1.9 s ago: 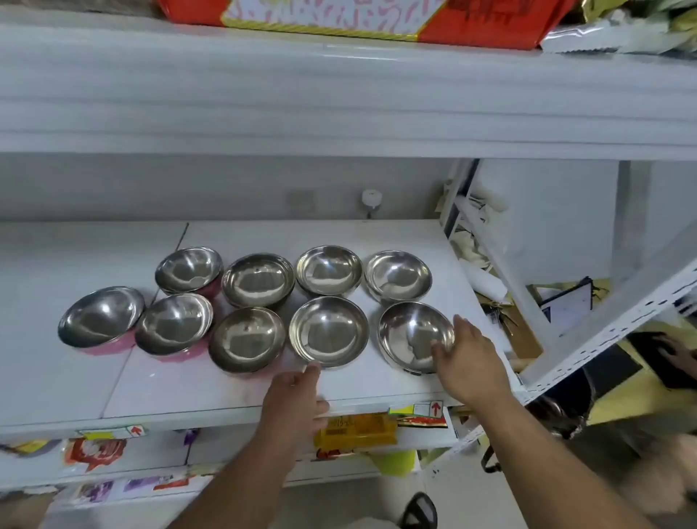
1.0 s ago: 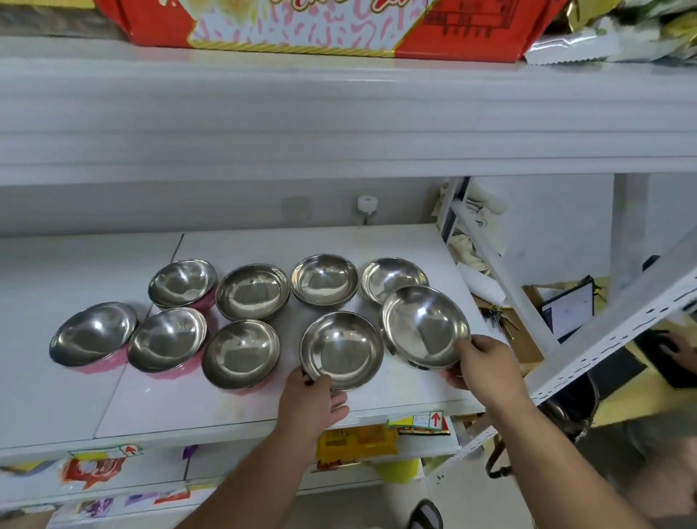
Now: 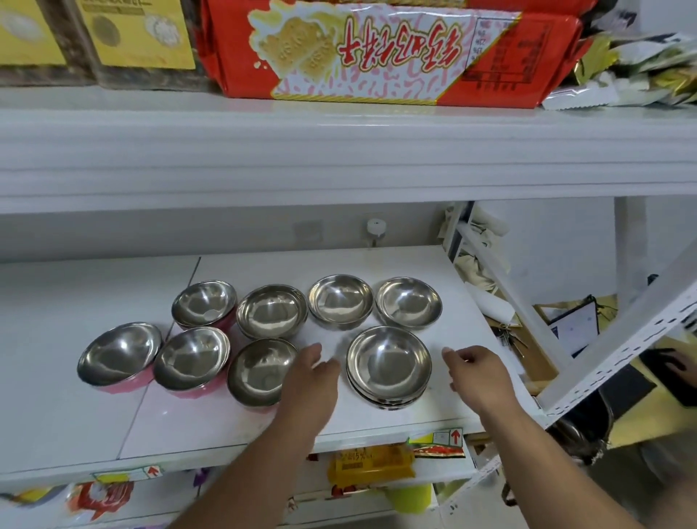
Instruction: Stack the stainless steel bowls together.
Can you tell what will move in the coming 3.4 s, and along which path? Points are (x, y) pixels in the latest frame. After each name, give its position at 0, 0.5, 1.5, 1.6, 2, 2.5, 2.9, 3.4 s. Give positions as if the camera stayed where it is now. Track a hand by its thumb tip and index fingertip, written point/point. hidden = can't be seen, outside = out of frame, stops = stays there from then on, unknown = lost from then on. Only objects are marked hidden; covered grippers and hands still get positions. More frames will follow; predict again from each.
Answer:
stainless steel bowl: (340, 300) (340, 300) (339, 293) (335, 291) (343, 304) (383, 339) (378, 358) (378, 381)
stainless steel bowl: (408, 302) (408, 302) (419, 293) (425, 290) (451, 296) (468, 303) (429, 318) (388, 346)
left hand: (335, 357)/(320, 341) (337, 319)/(335, 326) (328, 315)/(333, 314) (322, 310)/(326, 310) (311, 323)/(320, 322) (353, 340)/(358, 351) (357, 353)/(363, 368) (331, 368)/(342, 380)
right hand: (442, 346)/(446, 365) (443, 315)/(445, 323) (442, 312)/(432, 322) (448, 309)/(438, 318) (477, 322)/(463, 328) (503, 335)/(487, 337) (472, 344)/(460, 347) (431, 363)/(428, 364)

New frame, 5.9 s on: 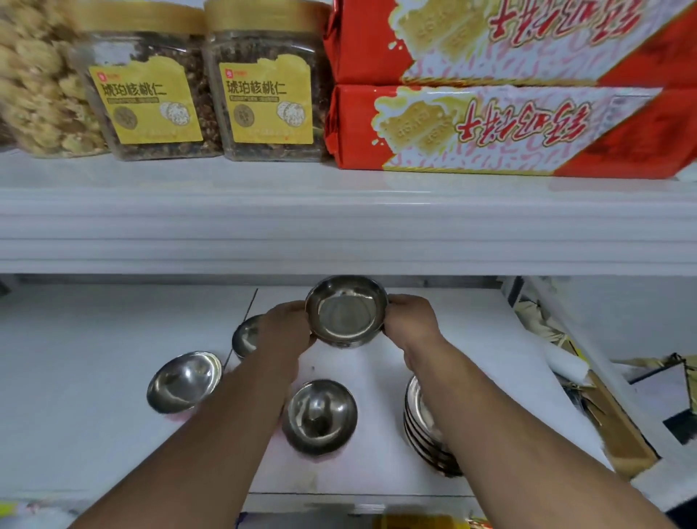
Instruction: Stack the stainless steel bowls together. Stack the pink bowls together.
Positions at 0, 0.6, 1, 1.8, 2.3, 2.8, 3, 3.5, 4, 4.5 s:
stainless steel bowl: (346, 311) (457, 375) (464, 400) (457, 398) stops
pink bowl with steel lining: (319, 418) (319, 418) (319, 418) (319, 418) (319, 418) (319, 418) (319, 418) (319, 418) (307, 412) (238, 402)
pink bowl with steel lining: (249, 396) (249, 396) (249, 396) (249, 396) (249, 396) (249, 396) (249, 396) (249, 396) (245, 397) (251, 454)
left hand: (311, 323)/(323, 311) (409, 385)/(426, 378) (419, 409)/(447, 407) (313, 471)/(313, 423) (179, 518)/(177, 467) (199, 472)/(193, 433) (216, 457)/(211, 422) (228, 421)/(217, 404) (222, 429)/(230, 413) (228, 445)/(234, 441)
right hand: (387, 323)/(379, 321) (515, 377)/(506, 389) (515, 403)/(535, 412) (359, 486)/(344, 424) (276, 525)/(289, 471) (304, 479)/(322, 440) (323, 455)/(343, 427) (335, 425)/(350, 414) (345, 426)/(338, 427) (291, 397)/(284, 406)

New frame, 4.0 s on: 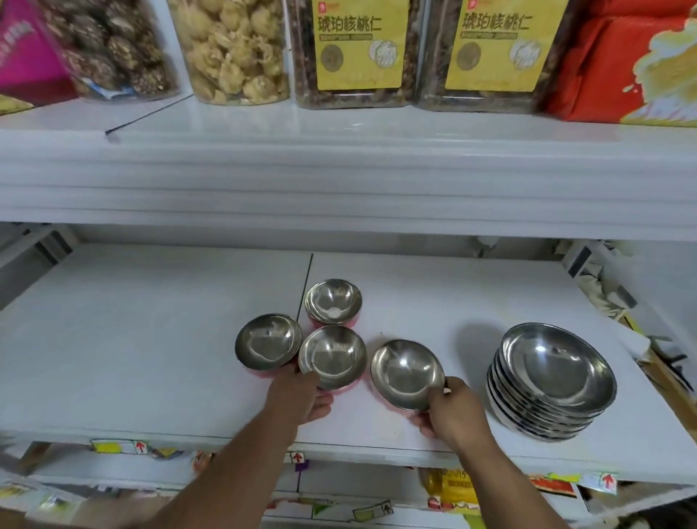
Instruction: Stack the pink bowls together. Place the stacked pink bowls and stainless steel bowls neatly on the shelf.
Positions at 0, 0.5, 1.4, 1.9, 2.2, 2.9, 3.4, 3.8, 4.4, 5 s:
pink bowl with steel lining: (406, 375) (357, 363) (321, 388) (321, 388) (321, 388) (321, 388) (321, 388) (321, 388) (321, 388) (314, 413)
pink bowl with steel lining: (332, 359) (346, 411) (348, 421) (348, 421) (348, 421) (348, 421) (348, 421) (348, 421) (348, 421) (334, 418)
pink bowl with steel lining: (269, 344) (269, 344) (269, 344) (269, 342) (271, 342) (293, 306) (352, 357) (342, 392) (349, 398) (336, 397)
pink bowl with steel lining: (333, 303) (333, 303) (333, 303) (333, 303) (334, 303) (396, 278) (410, 303) (370, 343) (358, 356) (339, 354)
left hand: (318, 388)/(325, 373) (331, 403)/(335, 399) (253, 363)/(249, 369) (257, 363)/(261, 367) (254, 364)/(262, 363) (257, 318)/(266, 313) (312, 349)/(319, 353) (314, 349)/(316, 365) (303, 368)/(311, 360) (297, 380)/(309, 363)
right hand: (439, 390)/(428, 390) (391, 361)/(381, 369) (365, 314)/(374, 333) (353, 306)/(357, 316) (347, 318)/(340, 324) (420, 293)/(403, 305) (442, 328)/(428, 333) (398, 356)/(398, 357) (402, 372)/(393, 380) (374, 369)/(350, 378)

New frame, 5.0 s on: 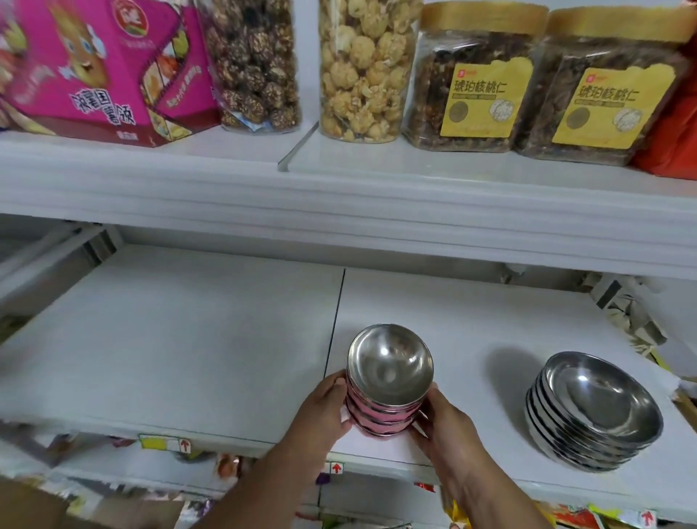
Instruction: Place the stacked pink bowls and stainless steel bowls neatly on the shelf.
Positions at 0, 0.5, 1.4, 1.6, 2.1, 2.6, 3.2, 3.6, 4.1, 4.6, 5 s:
pink bowl with steel lining: (383, 421) (305, 387) (276, 362) (279, 363) (287, 353) (296, 321) (302, 310) stops
pink bowl with steel lining: (381, 431) (311, 396) (287, 377) (289, 378) (294, 367) (300, 333) (302, 323) stops
pink bowl with steel lining: (386, 410) (312, 374) (287, 353) (288, 354) (292, 342) (298, 309) (301, 296) stops
pink bowl with steel lining: (390, 368) (315, 333) (290, 317) (291, 316) (295, 306) (300, 280) (301, 272) stops
left hand: (350, 390)/(359, 375) (275, 350)/(293, 343) (257, 336)/(275, 330) (255, 339)/(270, 332) (263, 338)/(275, 327) (275, 307)/(288, 303) (284, 338)/(279, 324) (307, 382)/(306, 351) (401, 455)/(386, 411) (466, 509)/(446, 454) (534, 506)/(508, 452)
right hand: (424, 385)/(401, 392) (351, 347)/(329, 354) (316, 337)/(294, 341) (314, 344)/(296, 351) (315, 342)/(293, 343) (319, 302)/(302, 309) (325, 323)/(333, 325) (333, 380)/(353, 352) (422, 461)/(434, 418) outside/(529, 485) outside/(637, 506)

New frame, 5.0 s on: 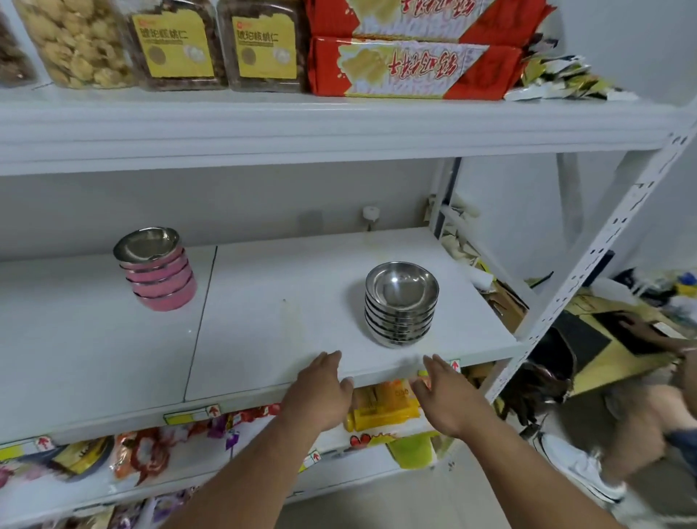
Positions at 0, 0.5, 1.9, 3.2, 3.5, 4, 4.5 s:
stainless steel bowl: (397, 328) (397, 328) (273, 333) (229, 340) (226, 337) (229, 312) (237, 289)
stainless steel bowl: (396, 338) (396, 338) (275, 341) (232, 348) (230, 345) (232, 320) (240, 297)
stainless steel bowl: (399, 321) (399, 321) (271, 325) (226, 332) (223, 330) (226, 305) (234, 282)
stainless steel bowl: (400, 312) (400, 312) (269, 317) (222, 324) (219, 321) (223, 297) (232, 274)
stainless steel bowl: (402, 288) (402, 288) (262, 285) (218, 293) (215, 291) (218, 269) (227, 252)
left hand: (351, 373)/(338, 346) (366, 308)/(356, 312) (216, 297)/(231, 297) (176, 325)/(187, 313) (182, 332)/(188, 313) (191, 308)/(200, 288) (206, 292)/(215, 272)
right hand: (413, 375)/(426, 353) (446, 299)/(438, 308) (301, 281)/(285, 292) (256, 317)/(247, 326) (248, 320)/(223, 317) (248, 293)/(227, 297) (255, 272)/(238, 276)

